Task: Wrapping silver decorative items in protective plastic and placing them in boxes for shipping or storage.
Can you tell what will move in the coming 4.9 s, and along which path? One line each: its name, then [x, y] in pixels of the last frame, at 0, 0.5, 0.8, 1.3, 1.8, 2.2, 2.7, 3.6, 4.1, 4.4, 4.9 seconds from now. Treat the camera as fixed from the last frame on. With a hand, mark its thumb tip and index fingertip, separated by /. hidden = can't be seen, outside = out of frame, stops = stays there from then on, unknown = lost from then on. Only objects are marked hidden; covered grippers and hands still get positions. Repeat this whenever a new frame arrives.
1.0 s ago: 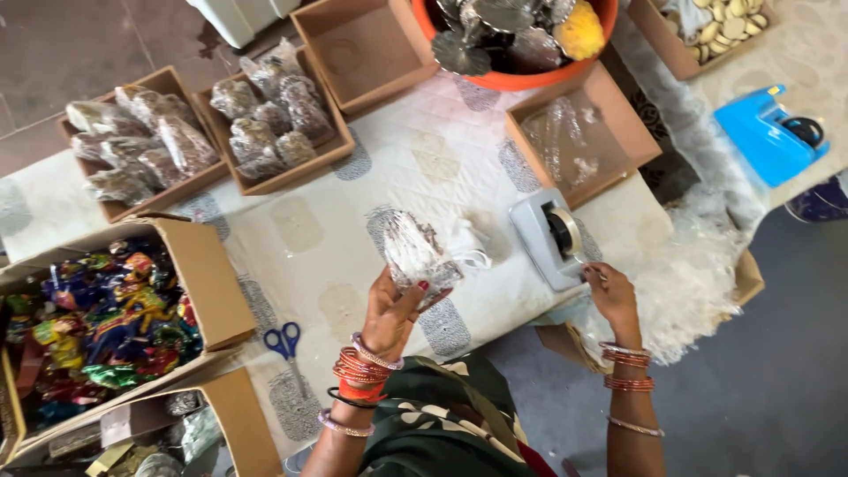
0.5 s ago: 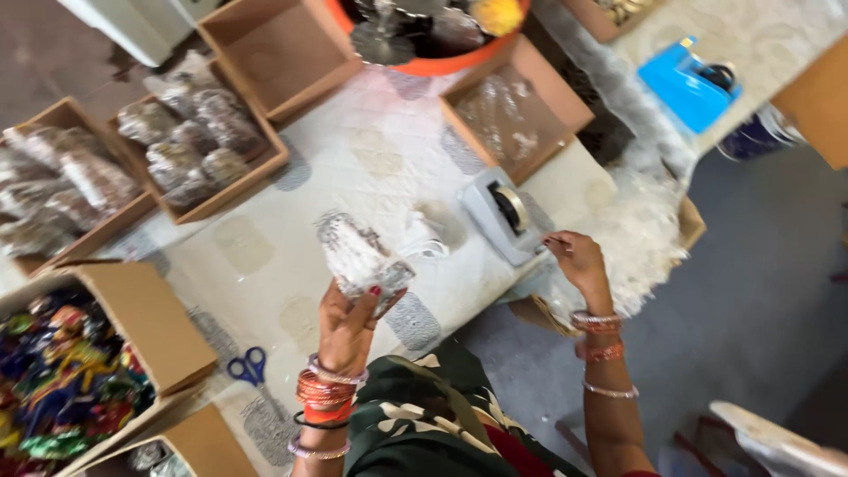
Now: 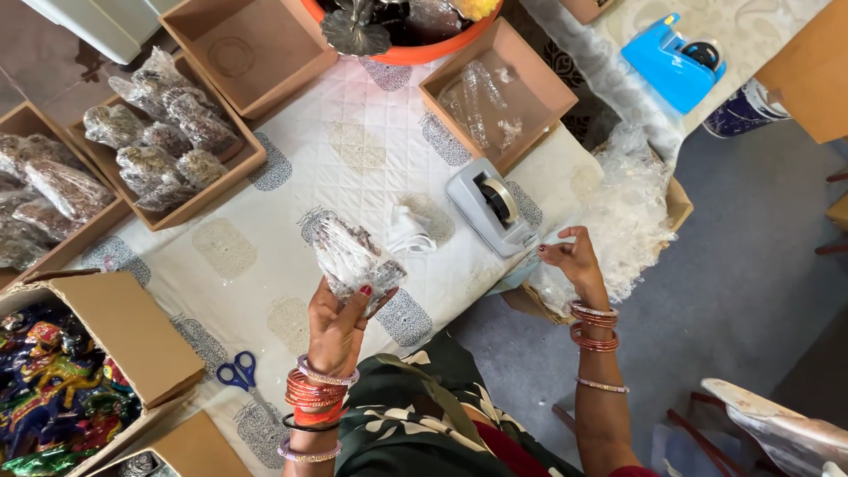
plastic-wrapped silver ornament: [351, 256] [348, 258] [346, 267] [363, 266] [379, 270] [367, 290] [369, 294] [323, 258] [324, 257] [319, 268] [292, 280]
left hand: [365, 291]/[357, 256] [362, 292]/[351, 254] [359, 299]/[347, 259] [369, 305]/[336, 269] [380, 302]/[373, 276] [373, 317]/[365, 288] [375, 329]/[371, 297] [337, 298]/[309, 269] [363, 315]/[317, 275] [324, 307]/[291, 267] [289, 308]/[294, 270]
right hand: [547, 249]/[562, 235] [546, 250]/[548, 243] [546, 252]/[551, 245] [541, 259]/[544, 246] [477, 300]/[480, 307] [392, 325]/[389, 323] [366, 318]/[359, 315] [350, 340]/[359, 268] [353, 285]/[344, 250] [348, 273]/[331, 261] [358, 281]/[332, 247]

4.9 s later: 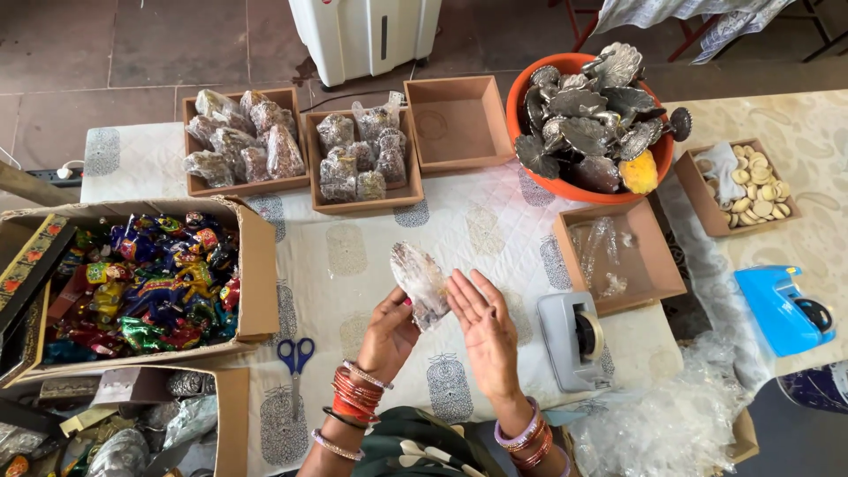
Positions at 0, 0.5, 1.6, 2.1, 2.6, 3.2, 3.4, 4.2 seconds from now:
plastic-wrapped silver ornament: [420, 282] [422, 281] [409, 274] [414, 227] [404, 176] [406, 189] [403, 187] [396, 185]
left hand: [409, 302]/[422, 276] [418, 304]/[426, 276] [421, 307]/[404, 277] [411, 253]/[408, 232] [393, 197]/[385, 185] [392, 203]/[394, 189] [384, 189]/[386, 176] [378, 187]/[376, 170]
right hand: [490, 307]/[474, 272] [453, 334]/[456, 291] [425, 314]/[431, 294] [443, 251]/[434, 250] [411, 179]/[408, 141] [428, 182]/[413, 169] [427, 187]/[412, 175] [421, 185]/[406, 171]

